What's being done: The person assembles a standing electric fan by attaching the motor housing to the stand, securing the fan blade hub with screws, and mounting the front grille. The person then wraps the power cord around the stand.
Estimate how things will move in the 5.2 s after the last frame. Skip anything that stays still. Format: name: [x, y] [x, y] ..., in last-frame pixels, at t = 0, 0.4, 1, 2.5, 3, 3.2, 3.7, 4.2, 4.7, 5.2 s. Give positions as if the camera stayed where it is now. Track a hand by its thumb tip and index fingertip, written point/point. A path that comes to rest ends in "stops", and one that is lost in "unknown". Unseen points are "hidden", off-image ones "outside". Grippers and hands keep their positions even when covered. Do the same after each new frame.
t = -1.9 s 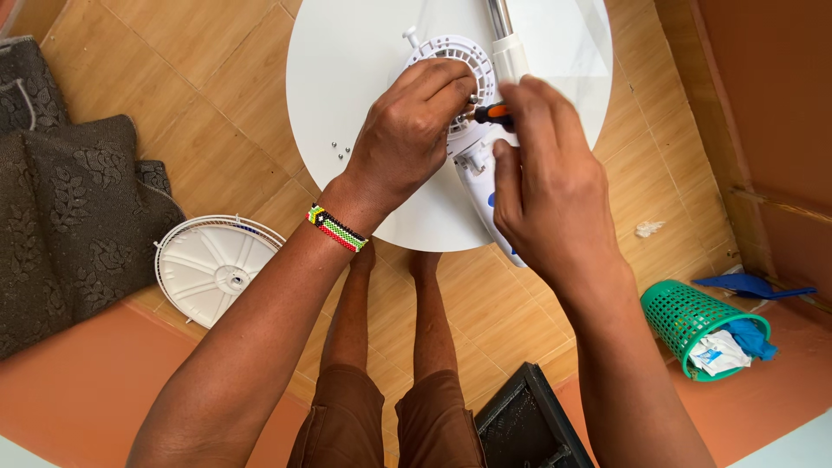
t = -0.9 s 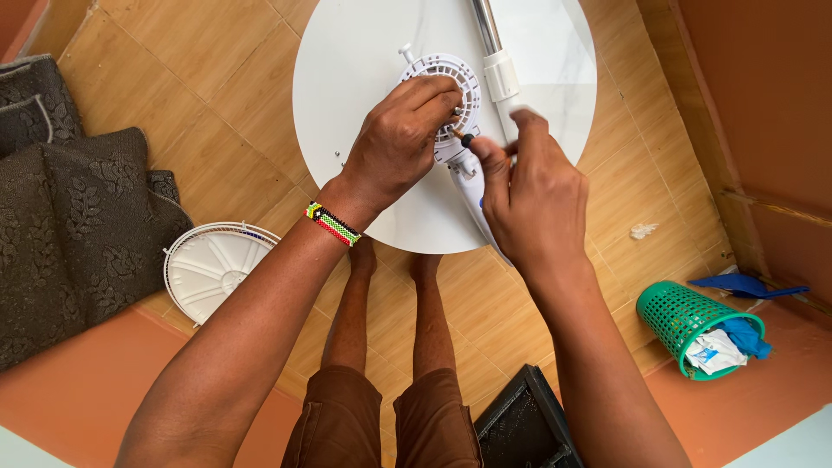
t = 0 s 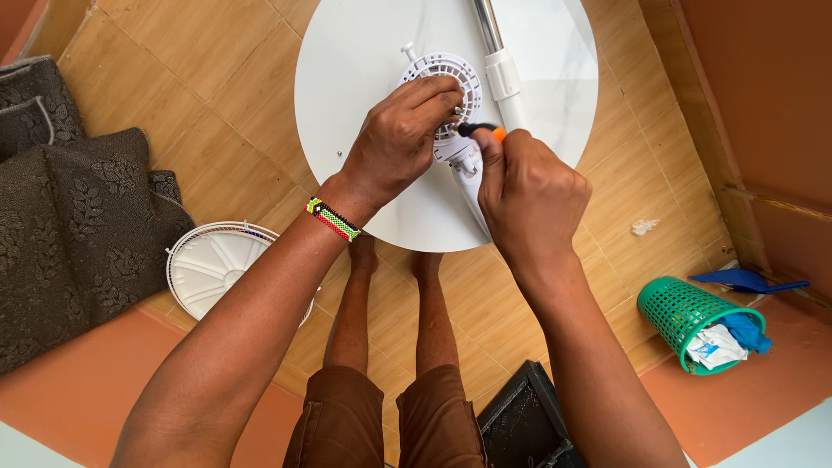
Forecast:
black and orange screwdriver: [481, 130] [467, 125] [482, 138] [483, 168] [404, 187] [408, 193] [443, 275] [450, 268] [535, 202] [503, 122]
white fan motor housing with control panel: [459, 153] [462, 154] [452, 153] [437, 163] [437, 163] [437, 163] [437, 163] [437, 163] [434, 191] [460, 189]
small silver screw: [339, 153] [339, 153] [339, 153] hidden hidden hidden [357, 202] [393, 225] [466, 179] [433, 107]
left hand: [441, 111]/[459, 94] [441, 114]/[459, 99] [450, 114]/[460, 94] [369, 105]/[375, 80] [334, 166]/[346, 154] [335, 168]/[346, 163] [350, 187]/[374, 189] [390, 208]/[412, 205] [431, 175]/[404, 122] [487, 174]/[401, 95]
right hand: [486, 151]/[509, 173] [479, 135]/[469, 102] [463, 123]/[498, 154] [482, 172]/[495, 159] [410, 196]/[413, 179] [410, 199]/[416, 182] [444, 286]/[478, 277] [469, 276]/[480, 286] [530, 215]/[556, 198] [513, 134]/[537, 108]

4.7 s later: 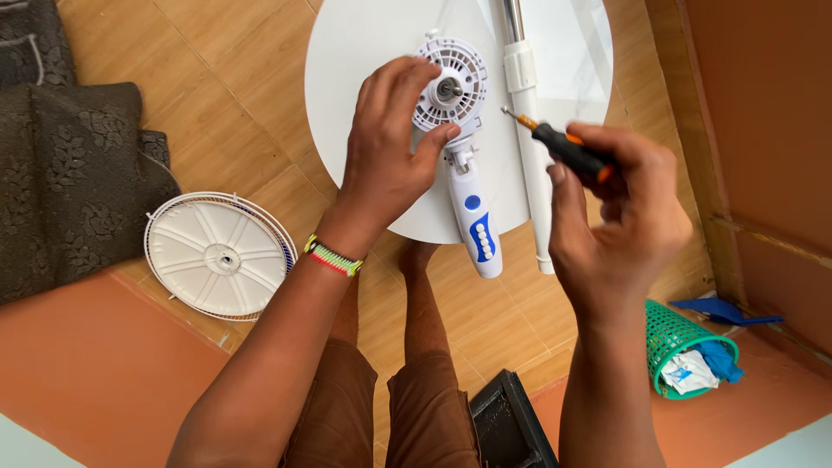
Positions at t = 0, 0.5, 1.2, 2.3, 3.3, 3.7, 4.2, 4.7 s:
black and orange screwdriver: [567, 148] [539, 72] [526, 78] [521, 105] [509, 101] [515, 99] [516, 88] [513, 100]
white fan motor housing with control panel: [459, 143] [481, 153] [481, 153] [486, 160] stops
small silver screw: [506, 110] [474, 44] [460, 54] [500, 99] [495, 100] [495, 100] [497, 99] [488, 98]
left hand: [456, 130]/[438, 70] [505, 146]/[434, 50] [502, 145]/[437, 54] [503, 147]/[445, 57] [497, 146]/[443, 57] [493, 143]/[437, 57] stops
right hand: [559, 164]/[590, 141] [549, 83]/[573, 63] [539, 86]/[565, 69] [537, 120]/[532, 107] [523, 85]/[559, 122] [533, 110]/[530, 89] [529, 118]/[527, 86] [535, 81]/[551, 120]

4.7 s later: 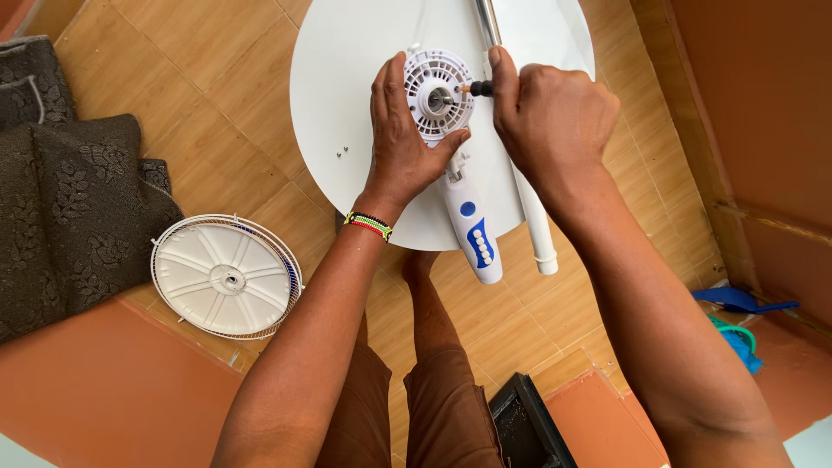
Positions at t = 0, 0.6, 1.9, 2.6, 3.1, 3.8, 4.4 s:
black and orange screwdriver: [482, 88] [472, 83] [391, 200] [412, 284] [434, 277] [481, 220] [432, 163]
white fan motor housing with control panel: [452, 155] [455, 154] [416, 225] [416, 225] [416, 225] [416, 225] [438, 212]
small silver screw: [338, 155] [338, 155] [338, 155] [381, 195] [412, 197] [439, 172] [415, 147]
left hand: [468, 134]/[400, 52] [473, 134]/[401, 55] [331, 176]/[326, 165] [346, 217]/[368, 222] [383, 212]/[406, 219] [427, 185]/[359, 115] [470, 174]/[402, 88]
right hand: [502, 67]/[523, 105] [465, 90]/[491, 85] [399, 209]/[398, 186] [438, 289]/[427, 292] [459, 286]/[451, 293] [480, 225]/[496, 216] [449, 168]/[431, 162]

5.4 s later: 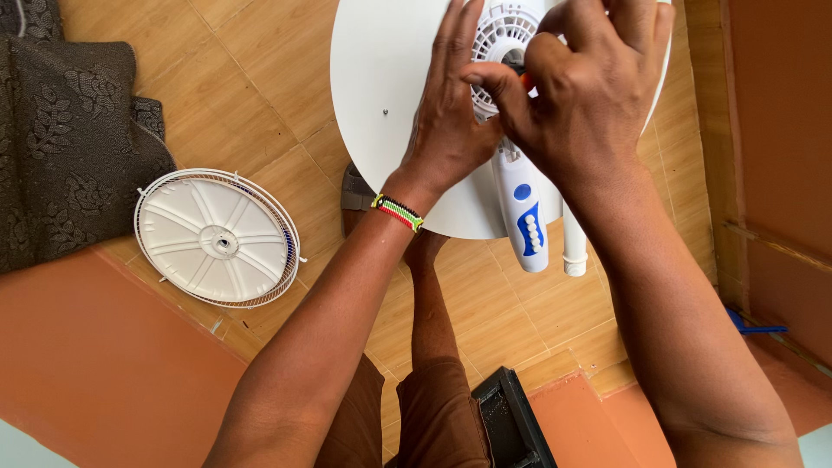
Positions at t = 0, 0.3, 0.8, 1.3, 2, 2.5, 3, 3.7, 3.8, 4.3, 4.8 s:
black and orange screwdriver: [523, 78] [518, 76] [511, 74] [493, 76] [508, 88] [513, 83] [534, 75] [511, 82] [512, 81] [522, 98] [457, 108]
white fan motor housing with control panel: [511, 146] [508, 143] [508, 129] [496, 129] [511, 133] [513, 132] [512, 137] [510, 130] [507, 129] [468, 119] [468, 119]
small silver screw: [385, 112] [385, 112] [385, 112] [385, 112] [385, 112] [385, 112] [385, 112] [385, 112] [385, 112] [394, 106] [403, 101]
left hand: [524, 102]/[475, 3] [504, 87]/[506, 61] [522, 93]/[490, 51] [506, 86]/[503, 53] [525, 131]/[491, 24] [520, 130]/[484, 23] [519, 133]/[487, 26] [512, 127]/[486, 25] [512, 124]/[485, 23] [437, 130]/[404, 55] [380, 104]/[378, 96]
right hand: [487, 82]/[546, 79] [492, 79]/[538, 68] [520, 78]/[548, 83] [504, 39]/[554, 67] [522, 80]/[569, 120] [523, 91]/[533, 75] [528, 92]/[505, 63] [512, 81]/[531, 66] [512, 80]/[530, 71] [527, 104]/[542, 101] [475, 120]/[483, 97]

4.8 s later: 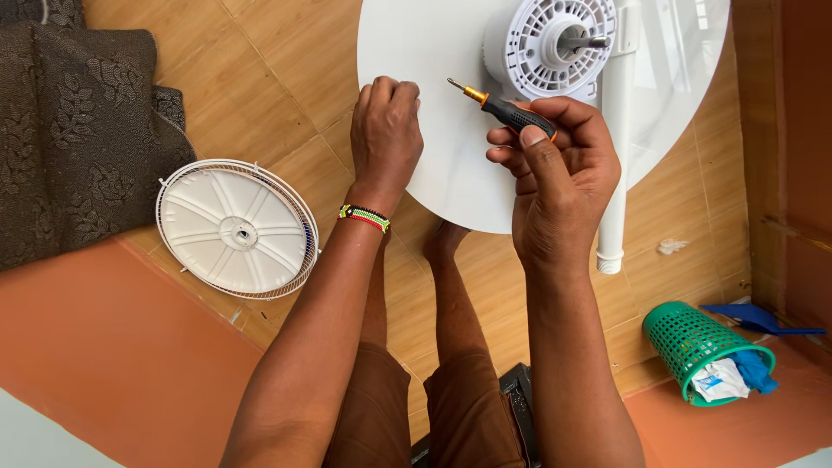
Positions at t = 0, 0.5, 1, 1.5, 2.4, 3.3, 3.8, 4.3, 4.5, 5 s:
black and orange screwdriver: [512, 114] [584, 161] [608, 175] [628, 168] [647, 149] [553, 55] [563, 47] [561, 53] [548, 53] [550, 52]
white fan motor housing with control panel: [556, 81] [556, 81] [556, 81] [556, 81] [556, 81] [518, 143] stops
small silver screw: [461, 106] [469, 101] [525, 109] [533, 108] [563, 95] [527, 50] hidden hidden hidden hidden
left hand: [416, 104]/[415, 96] [454, 92]/[470, 104] [510, 92]/[525, 105] [523, 90]/[534, 107] [521, 93]/[527, 77] [542, 134]/[496, 19] [542, 135]/[499, 23] stops
right hand: [531, 127]/[539, 104] [581, 184]/[628, 151] [603, 192]/[655, 170] [622, 182]/[676, 157] [655, 158]/[697, 132] [565, 68]/[558, 45] [545, 52]/[575, 35] [551, 80]/[590, 95] [572, 24]/[601, 72] [565, 36]/[584, 51]

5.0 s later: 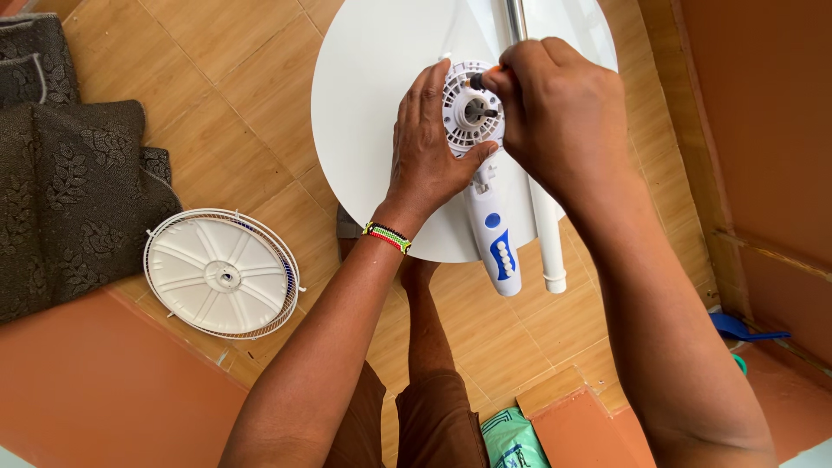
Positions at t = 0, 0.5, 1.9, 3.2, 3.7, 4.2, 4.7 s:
black and orange screwdriver: [482, 81] [477, 88] [497, 96] [559, 237] [636, 260] [567, 270] [580, 305]
white fan motor housing with control panel: [481, 165] [479, 166] [475, 176] [440, 112] [440, 112] [454, 121] [483, 129]
white and chrome stand pole: [517, 29] [517, 29] [517, 29] [557, 136] [639, 286] [572, 261] [588, 306]
left hand: [497, 152]/[442, 61] [497, 151]/[441, 63] [487, 151]/[434, 71] [571, 168]/[546, 156] [575, 270]/[572, 236] [520, 202]/[466, 192] [531, 190]/[518, 163]
right hand: [492, 67]/[512, 78] [511, 105]/[484, 81] [488, 94]/[511, 96] [536, 231]/[573, 201] [597, 225]/[694, 189] [543, 265]/[567, 237] [560, 301]/[577, 293]

